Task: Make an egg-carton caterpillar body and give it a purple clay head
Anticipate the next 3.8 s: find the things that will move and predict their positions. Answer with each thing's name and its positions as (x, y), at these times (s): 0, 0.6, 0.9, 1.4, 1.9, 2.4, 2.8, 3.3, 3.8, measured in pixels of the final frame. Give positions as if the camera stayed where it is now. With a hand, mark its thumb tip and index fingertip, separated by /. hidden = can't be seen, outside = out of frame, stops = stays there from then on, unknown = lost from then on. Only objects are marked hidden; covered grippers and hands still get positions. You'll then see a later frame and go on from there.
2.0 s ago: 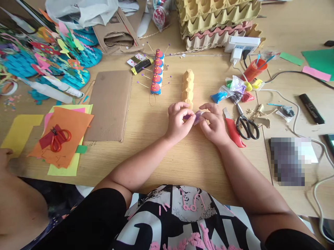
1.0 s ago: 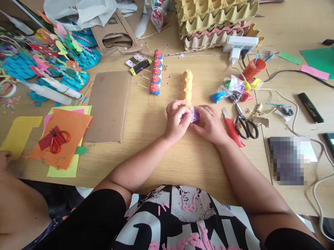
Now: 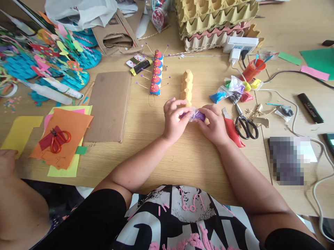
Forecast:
yellow egg-carton strip with purple clay head: (186, 92) (186, 92) (186, 92) (186, 92) (186, 92) (191, 94) (195, 95) (197, 87) (205, 80)
bag of purple clay: (198, 115) (211, 109) stops
left hand: (191, 111)/(189, 112) (187, 106)/(187, 107) (191, 110)/(194, 111) (191, 114)/(197, 115) (184, 107)/(185, 100) (189, 110)/(185, 101) (190, 111)/(185, 100) (193, 107)/(185, 98) (192, 111)/(187, 95)
right hand: (194, 118)/(195, 112) (205, 114)/(201, 108) (196, 114)/(194, 115) (197, 113)/(198, 116) (191, 116)/(194, 120) (193, 113)/(196, 120) (194, 113)/(197, 119) (195, 113)/(197, 119) (195, 116)/(197, 119)

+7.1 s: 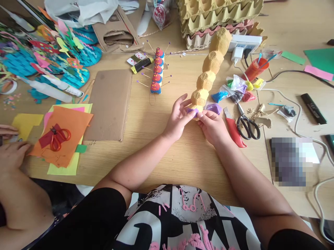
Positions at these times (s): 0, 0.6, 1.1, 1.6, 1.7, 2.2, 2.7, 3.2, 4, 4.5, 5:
yellow egg-carton strip with purple clay head: (209, 74) (208, 74) (209, 72) (190, 83) (187, 87) (184, 83) (183, 80) (184, 80) (184, 81) (185, 80) (182, 82)
left hand: (195, 110)/(189, 93) (196, 111)/(189, 93) (198, 113)/(190, 92) (189, 101)/(195, 106) (188, 101)/(194, 106) (184, 101)/(192, 102) (183, 100)/(191, 104) (186, 100)/(190, 105) (187, 101)/(191, 105) (188, 102)/(191, 109) (183, 97)/(190, 104)
right hand: (198, 113)/(198, 115) (199, 112)/(199, 116) (202, 111)/(199, 115) (199, 116)/(196, 119) stops

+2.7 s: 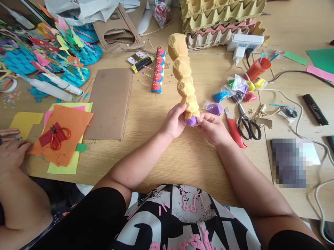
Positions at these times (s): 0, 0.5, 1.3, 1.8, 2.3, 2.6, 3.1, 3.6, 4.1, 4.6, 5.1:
yellow egg-carton strip with purple clay head: (184, 80) (185, 79) (186, 81) (187, 79) (183, 81) (184, 81) (188, 83) (189, 84) (189, 83) (201, 81) (209, 79)
left hand: (184, 100)/(192, 104) (187, 100)/(191, 104) (188, 100)/(192, 105) (189, 102)/(192, 109) (185, 97)/(191, 104) (185, 98)/(191, 104) (191, 102)/(191, 110) (194, 105)/(193, 112) (194, 105)/(192, 112) (194, 105)/(196, 108) (200, 110)/(200, 116)
right hand: (198, 118)/(195, 121) (198, 118)/(197, 121) (199, 118)/(197, 121) (198, 119)/(196, 121) (198, 118)/(196, 121) (198, 118)/(195, 121) (197, 118)/(194, 122) (193, 120)/(194, 123) (193, 122)/(195, 125) (204, 113)/(199, 110) (211, 108)/(202, 110)

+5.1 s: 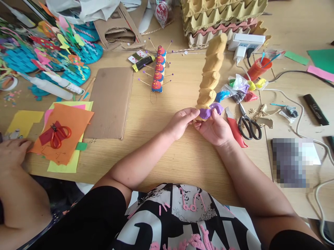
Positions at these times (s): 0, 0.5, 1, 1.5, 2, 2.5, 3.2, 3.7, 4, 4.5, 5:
yellow egg-carton strip with purple clay head: (210, 78) (202, 88) (200, 89) (200, 87) (201, 87) (201, 88) (203, 77) (189, 78) (188, 74) (190, 71) (189, 71)
left hand: (201, 109)/(201, 115) (200, 107)/(200, 112) (201, 109)/(197, 116) (198, 104)/(197, 114) (199, 104)/(196, 115) (197, 102)/(198, 111) (198, 109)/(195, 116) (188, 98)/(194, 106) (193, 104)/(196, 107) (195, 107)/(198, 109) (195, 107)/(197, 108)
right hand: (212, 107)/(203, 109) (202, 111)/(201, 114) (199, 113)/(200, 117) (198, 113)/(201, 118) (197, 113)/(202, 118) (203, 111)/(202, 114) (210, 107)/(202, 109) (200, 119)/(198, 121) (200, 115)/(198, 119) stops

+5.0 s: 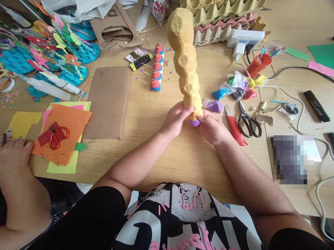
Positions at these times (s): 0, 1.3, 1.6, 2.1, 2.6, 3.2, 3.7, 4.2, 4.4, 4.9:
yellow egg-carton strip with purple clay head: (187, 68) (183, 72) (183, 73) (184, 73) (188, 81) (210, 63) (213, 61) (215, 62) stops
left hand: (193, 105)/(196, 106) (188, 98)/(191, 105) (187, 97)/(190, 105) (191, 101)/(192, 107) (192, 101)/(196, 104) (202, 111)/(200, 117) (203, 115)/(203, 115) (199, 112)/(198, 117) stops
right hand: (197, 114)/(198, 119) (197, 114)/(196, 119) (197, 116)/(194, 119) (195, 119)/(194, 120) (201, 111)/(198, 114) (206, 112)/(201, 109) (205, 112)/(200, 112) stops

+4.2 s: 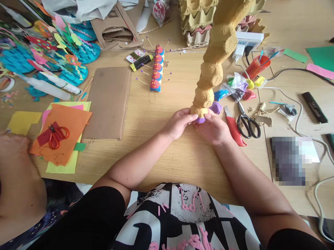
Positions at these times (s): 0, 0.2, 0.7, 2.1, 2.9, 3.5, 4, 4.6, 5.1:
yellow egg-carton strip with purple clay head: (214, 64) (214, 64) (215, 65) (217, 70) (194, 85) (197, 88) (195, 80) (193, 84) (196, 89)
left hand: (199, 113)/(198, 118) (199, 112)/(197, 119) (200, 113)/(198, 118) (204, 115)/(199, 114) (194, 102)/(197, 108) (197, 104)/(199, 109) (200, 107)/(200, 113) (193, 99)/(196, 106) unknown
right hand: (205, 112)/(199, 113) (206, 111)/(199, 113) (205, 112)/(199, 113) (202, 111)/(197, 114) (198, 112)/(198, 113) (198, 111)/(200, 113) (204, 106)/(200, 110) (205, 104)/(201, 109) (192, 115)/(198, 105)

